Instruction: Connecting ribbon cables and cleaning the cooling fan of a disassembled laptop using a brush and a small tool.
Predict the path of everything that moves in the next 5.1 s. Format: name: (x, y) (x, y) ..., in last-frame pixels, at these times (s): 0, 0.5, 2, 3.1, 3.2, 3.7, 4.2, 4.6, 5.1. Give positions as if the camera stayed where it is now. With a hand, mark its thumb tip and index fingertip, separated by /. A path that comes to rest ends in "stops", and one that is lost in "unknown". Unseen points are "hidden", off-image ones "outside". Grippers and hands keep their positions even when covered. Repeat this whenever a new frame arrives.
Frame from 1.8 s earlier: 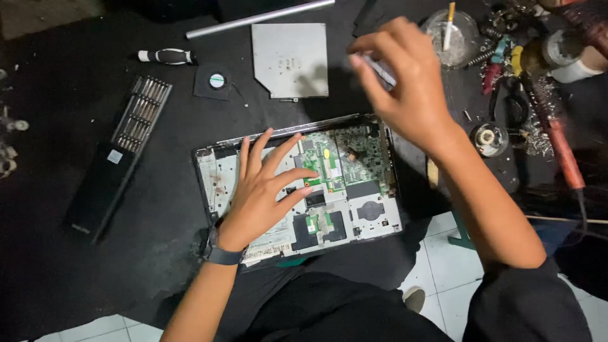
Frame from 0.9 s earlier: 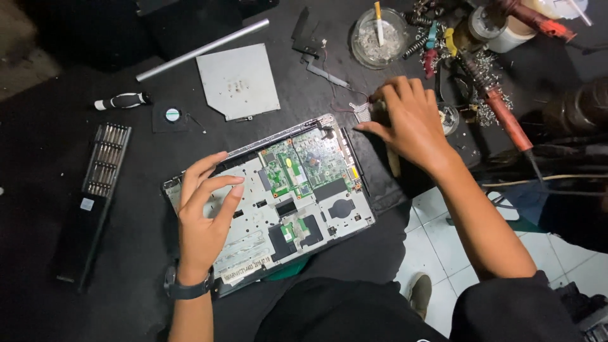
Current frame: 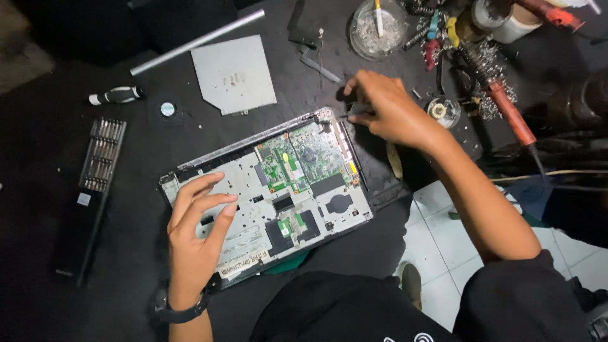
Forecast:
small silver heatsink plate: (357, 107) (358, 93) (310, 155) stops
left hand: (231, 207)/(236, 201) (239, 220)/(246, 213) (315, 198)/(303, 161) (314, 197)/(303, 159) (314, 198)/(304, 160) (314, 197)/(304, 161) (314, 196)/(303, 160) (314, 197)/(303, 159) (315, 196)/(297, 155)
right hand: (352, 123)/(348, 98) (359, 92)/(349, 61) (322, 167)/(315, 143) (321, 153)/(313, 140) (321, 153)/(314, 141) (322, 152)/(313, 139) (321, 152)/(313, 138) (321, 152)/(313, 138) (377, 126)/(377, 119)

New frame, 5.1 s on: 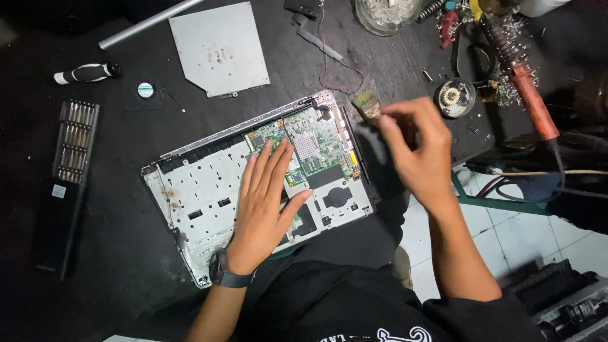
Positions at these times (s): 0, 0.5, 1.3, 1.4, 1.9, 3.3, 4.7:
slim black precision screwdriver: (355, 143) (355, 143) (394, 148) (391, 148) (397, 163) (342, 285) (296, 122)
left hand: (311, 192)/(292, 148) (299, 192)/(300, 160) (200, 66)/(200, 66) (200, 64)/(201, 66) (212, 137)/(215, 131) (287, 217)/(292, 214) (333, 204)/(311, 182)
right hand: (383, 117)/(383, 109) (363, 145)/(381, 138) (397, 144)/(408, 122) (392, 147)/(405, 122) (388, 166)/(462, 117) (336, 251)/(341, 233) (302, 124)/(325, 101)

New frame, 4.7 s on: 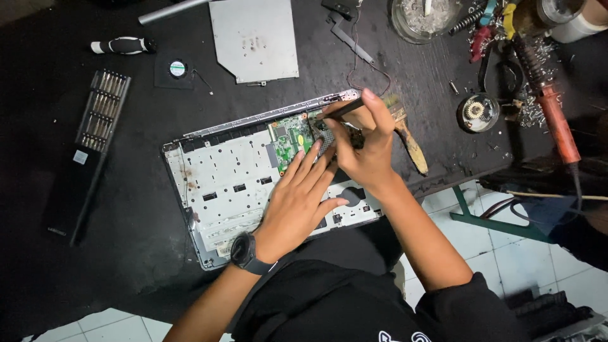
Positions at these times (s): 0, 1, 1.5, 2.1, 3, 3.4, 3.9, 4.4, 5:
slim black precision screwdriver: (342, 110) (332, 118) (332, 123) (331, 123) (340, 121) (391, 118) (437, 225) (445, 247) (433, 166)
left hand: (350, 202)/(330, 178) (349, 201)/(337, 158) (349, 200)/(338, 156) (348, 201)/(338, 160) (347, 199)/(339, 162) (323, 180)/(324, 170) (334, 240)/(334, 233) (328, 237)/(329, 235) (317, 196)/(311, 165)
right hand: (331, 118)/(364, 96) (316, 130)/(348, 110) (317, 131)/(350, 116) (326, 129)/(345, 121) (328, 125)/(358, 111) (362, 120)/(440, 104) (538, 203)/(394, 230) (384, 251)/(381, 233) (383, 154)/(490, 161)

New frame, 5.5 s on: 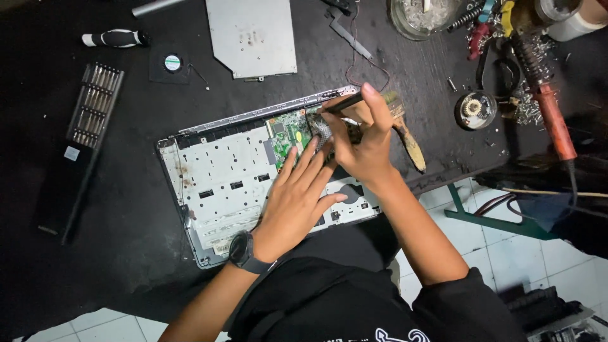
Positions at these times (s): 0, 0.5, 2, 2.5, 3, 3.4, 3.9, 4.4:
slim black precision screwdriver: (342, 104) (335, 108) (326, 114) (323, 115) (326, 114) (323, 114) (400, 79) (420, 74)
left hand: (347, 198)/(330, 172) (347, 197)/(331, 171) (345, 194)/(335, 163) (346, 194)/(335, 161) (344, 193)/(335, 162) (344, 192)/(335, 162) (344, 193)/(342, 153) (347, 192)/(341, 147)
right hand: (328, 114)/(364, 91) (324, 118)/(352, 94) (314, 124)/(334, 95) (308, 125)/(324, 99) (305, 125)/(336, 95) (315, 121)/(331, 99) (366, 83)/(440, 64) (393, 74)/(458, 61)

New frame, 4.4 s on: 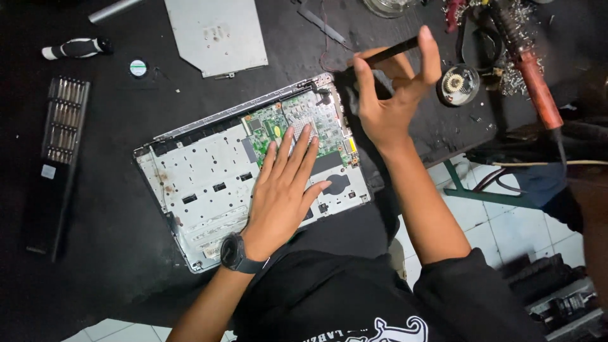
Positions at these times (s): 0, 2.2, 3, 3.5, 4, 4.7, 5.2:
slim black precision screwdriver: (388, 54) (399, 45) (396, 45) (449, 138) (368, 201) (361, 206) (365, 128)
tiny silver screw: hidden hidden hidden hidden (288, 196) (287, 185) (317, 138)
left hand: (330, 183)/(319, 138) (270, 251)/(272, 239) (209, 47)/(200, 48) (259, 176)/(268, 172) (281, 194)/(293, 197) (283, 185)/(305, 185) (294, 168)/(296, 148)
right hand: (362, 57)/(423, 37) (370, 53)/(434, 25) (368, 56)/(453, 22) (396, 127)/(527, 138) (324, 206)/(316, 190) (320, 200)/(308, 184) (351, 133)/(397, 122)

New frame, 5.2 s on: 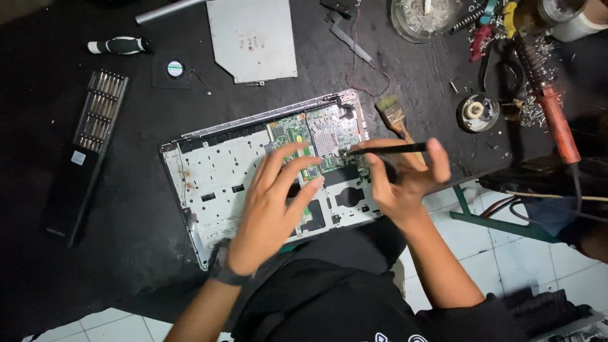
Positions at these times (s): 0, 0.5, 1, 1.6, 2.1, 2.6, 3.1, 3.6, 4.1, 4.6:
slim black precision screwdriver: (389, 149) (374, 157) (360, 158) (359, 162) (359, 161) (357, 162) (358, 157) (357, 161) (358, 161) (360, 156)
left hand: (316, 181)/(319, 162) (324, 176)/(330, 140) (323, 177)/(327, 143) (319, 178)/(322, 149) stops
right hand: (373, 153)/(423, 147) (356, 159)/(396, 158) (350, 171)/(384, 156) (347, 163)/(383, 153) (343, 164)/(381, 152) (344, 167)/(375, 160) (352, 166)/(378, 153) (350, 169)/(365, 163) (357, 169)/(375, 159) (359, 162)/(383, 145)

